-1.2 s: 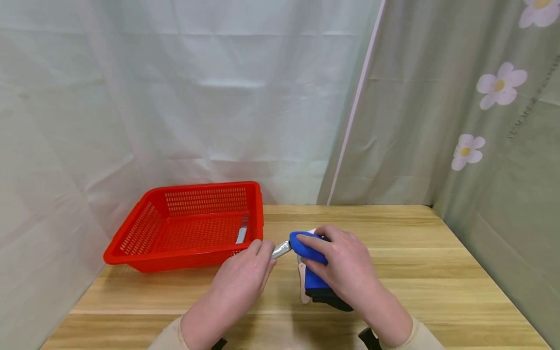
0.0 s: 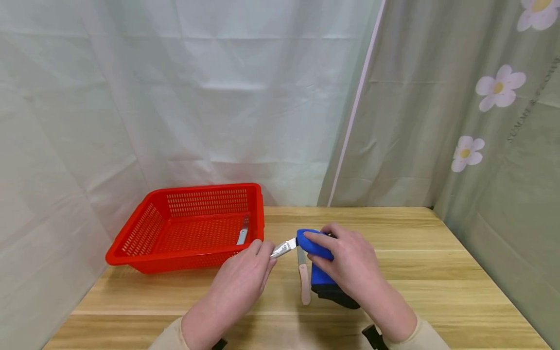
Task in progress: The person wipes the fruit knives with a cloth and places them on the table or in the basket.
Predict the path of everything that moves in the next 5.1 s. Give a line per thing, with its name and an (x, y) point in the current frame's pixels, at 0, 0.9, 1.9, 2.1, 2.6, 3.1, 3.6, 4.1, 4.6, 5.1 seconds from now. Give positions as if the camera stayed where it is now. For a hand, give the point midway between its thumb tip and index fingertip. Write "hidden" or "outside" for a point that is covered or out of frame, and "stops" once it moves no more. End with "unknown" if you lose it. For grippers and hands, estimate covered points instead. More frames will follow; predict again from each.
folded blue and black cloth: (326, 268) (336, 262) (321, 271) (318, 274) (319, 273) (327, 268) (334, 262) (341, 260) (339, 260) (336, 263)
right hand: (297, 249) (309, 239) (293, 252) (289, 255) (290, 254) (298, 247) (308, 240) (316, 236) (314, 237) (310, 239)

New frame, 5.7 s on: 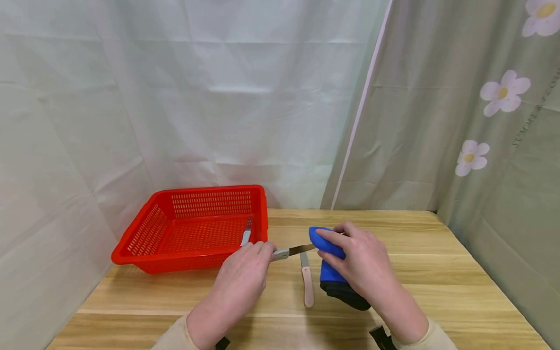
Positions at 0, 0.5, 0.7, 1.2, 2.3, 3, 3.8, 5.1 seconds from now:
folded blue and black cloth: (335, 268) (332, 271) (329, 272) (322, 276) (328, 272) (338, 268) (321, 278) (333, 270)
left hand: (263, 259) (268, 262) (268, 263) (271, 265) (271, 266) (270, 266) (271, 266) (273, 270)
right hand: (309, 244) (304, 249) (301, 250) (294, 257) (302, 251) (314, 245) (292, 258) (307, 248)

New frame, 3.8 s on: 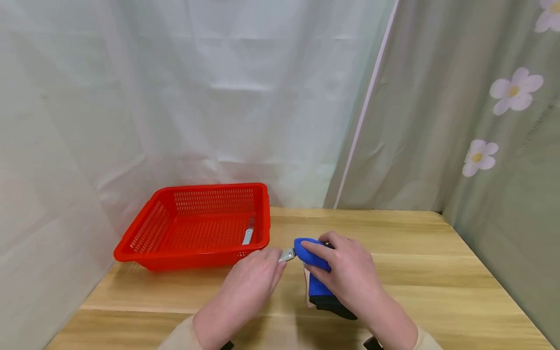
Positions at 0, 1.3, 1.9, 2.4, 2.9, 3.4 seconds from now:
gray-handled fruit knife: (289, 255) (292, 256) (285, 248) (278, 244) (261, 233) (247, 219)
folded blue and black cloth: (323, 278) (336, 271) (344, 265) (345, 267) (337, 264) (329, 259)
left hand: (273, 266) (275, 269) (265, 262) (258, 256) (242, 248) (228, 234)
right hand: (294, 258) (310, 248) (318, 241) (318, 243) (310, 241) (302, 237)

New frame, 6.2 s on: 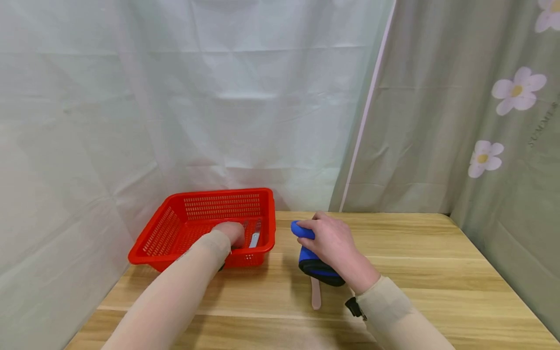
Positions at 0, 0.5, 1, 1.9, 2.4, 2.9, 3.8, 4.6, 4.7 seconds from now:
folded blue and black cloth: (314, 254) (316, 256) (320, 256) (336, 265) (347, 272) (358, 278) (362, 287) stops
right hand: (288, 234) (289, 234) (294, 235) (309, 241) (319, 249) (330, 253) (333, 263) stops

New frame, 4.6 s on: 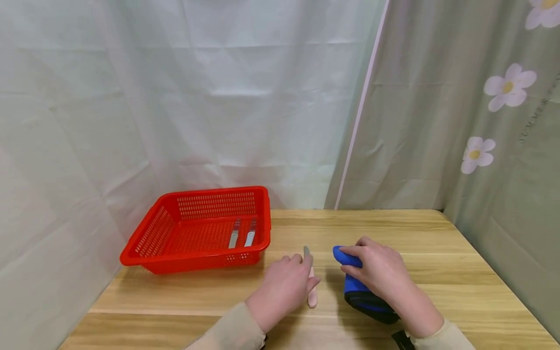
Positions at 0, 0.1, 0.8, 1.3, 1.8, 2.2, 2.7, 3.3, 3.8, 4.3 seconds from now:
pink-handled fruit knife: (312, 275) (312, 275) (311, 276) (312, 275) (312, 269) (306, 267) (297, 258) (288, 253) stops
folded blue and black cloth: (360, 285) (360, 286) (364, 285) (365, 284) (366, 283) (364, 284) (354, 276) (341, 270) (330, 269) (324, 275)
left hand: (305, 270) (306, 272) (309, 275) (305, 282) (294, 278) (289, 273) (283, 267) (274, 263) stops
right hand: (333, 261) (332, 261) (337, 260) (337, 260) (338, 260) (336, 260) (327, 250) (314, 246) (303, 248) (295, 255)

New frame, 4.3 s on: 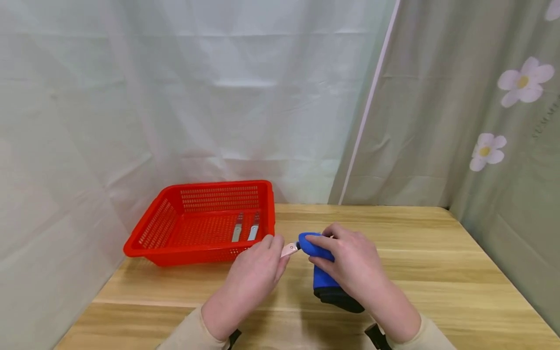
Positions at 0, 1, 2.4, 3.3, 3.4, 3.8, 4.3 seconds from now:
folded blue and black cloth: (328, 272) (329, 274) (346, 264) (331, 271) (330, 273) (328, 275) (333, 271)
right hand: (299, 251) (298, 253) (320, 239) (301, 250) (299, 252) (297, 256) (302, 250)

